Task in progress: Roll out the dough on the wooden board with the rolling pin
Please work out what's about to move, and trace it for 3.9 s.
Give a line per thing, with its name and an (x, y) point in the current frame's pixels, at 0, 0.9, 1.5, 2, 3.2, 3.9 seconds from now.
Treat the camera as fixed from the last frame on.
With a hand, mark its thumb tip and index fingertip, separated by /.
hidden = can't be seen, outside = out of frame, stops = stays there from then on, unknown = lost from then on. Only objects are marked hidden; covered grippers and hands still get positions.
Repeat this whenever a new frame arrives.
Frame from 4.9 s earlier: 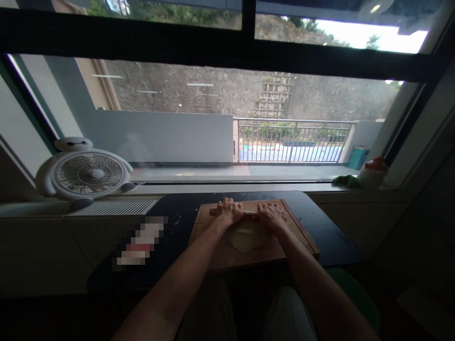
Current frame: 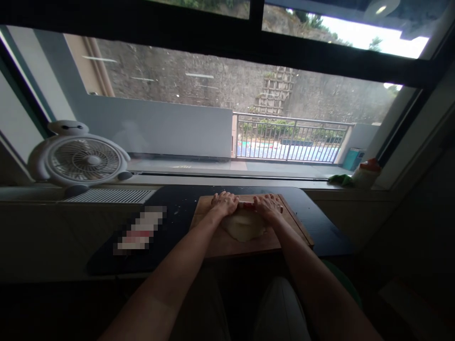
left hand: (239, 198)/(236, 201) (237, 201)/(233, 204) (236, 210)/(235, 208) (236, 197)/(233, 202) (233, 204)/(231, 208) (235, 200)/(230, 205)
right hand: (255, 200)/(257, 203) (255, 203)/(259, 203) (256, 212)/(261, 204) (255, 199)/(256, 202) (257, 205)/(258, 210) (255, 201)/(257, 209)

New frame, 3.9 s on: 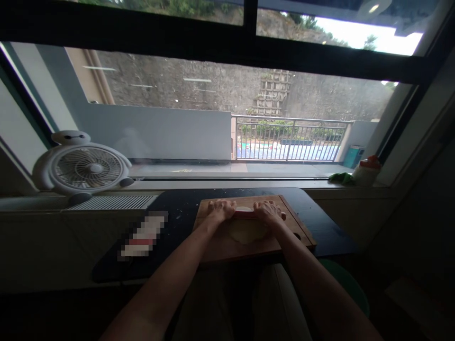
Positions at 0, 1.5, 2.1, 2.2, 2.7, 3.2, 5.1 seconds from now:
wooden rolling pin: (245, 214) (246, 220) (245, 215) (246, 216) (246, 216) (245, 217) (245, 227)
left hand: (236, 202)/(231, 207) (235, 216)/(232, 216) (235, 204)/(232, 209) (235, 205)/(232, 211) (235, 206)/(232, 209) (236, 206)/(232, 210) (236, 217)/(233, 218)
right hand: (256, 203)/(258, 210) (256, 216)/(259, 209) (255, 204)/(257, 210) (256, 207)/(258, 212) (255, 207)/(258, 212) (256, 207)/(258, 212) (256, 219)/(257, 220)

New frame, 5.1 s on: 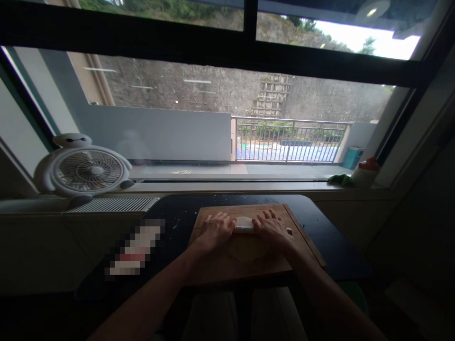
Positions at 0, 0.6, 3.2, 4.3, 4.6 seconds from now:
wooden rolling pin: (245, 230) (247, 240) (246, 233) (248, 233) (248, 227)
left hand: (236, 220)/(232, 221) (236, 230)/(233, 227) (235, 226)/(236, 219) (238, 222)/(234, 212) (237, 210)/(234, 204)
right hand: (255, 222)/(257, 223) (257, 229)/(258, 226) (257, 221)/(258, 225) (258, 219)/(258, 221) (256, 209)/(258, 212)

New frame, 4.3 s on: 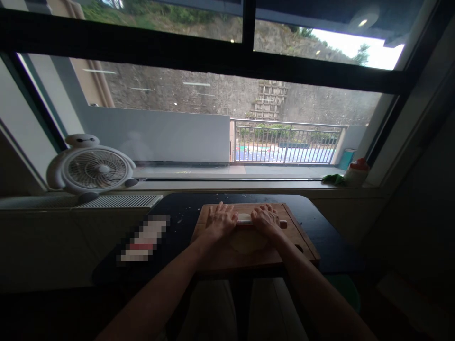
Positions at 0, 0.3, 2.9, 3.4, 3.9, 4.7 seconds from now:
wooden rolling pin: (245, 224) (246, 220) (248, 217) (249, 221) (240, 216) (240, 219)
left hand: (236, 214)/(233, 206) (235, 205)/(233, 199) (245, 207)/(241, 205) (242, 215)/(242, 211) (227, 206)/(226, 204) (229, 212)/(226, 208)
right hand: (255, 212)/(255, 214) (253, 203)/(255, 207) (260, 206)/(261, 210) (261, 212)/(262, 215) (249, 203)/(250, 207) (246, 206)/(247, 208)

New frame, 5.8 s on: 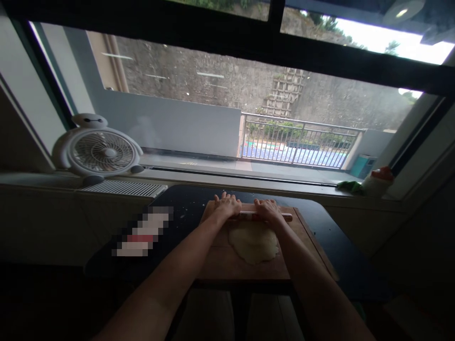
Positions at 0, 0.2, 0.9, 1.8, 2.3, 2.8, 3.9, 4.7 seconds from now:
wooden rolling pin: (251, 216) (251, 219) (258, 225) (256, 227) (254, 232) stops
left hand: (240, 200)/(236, 199) (240, 206)/(239, 203) (245, 208)/(242, 200) unknown

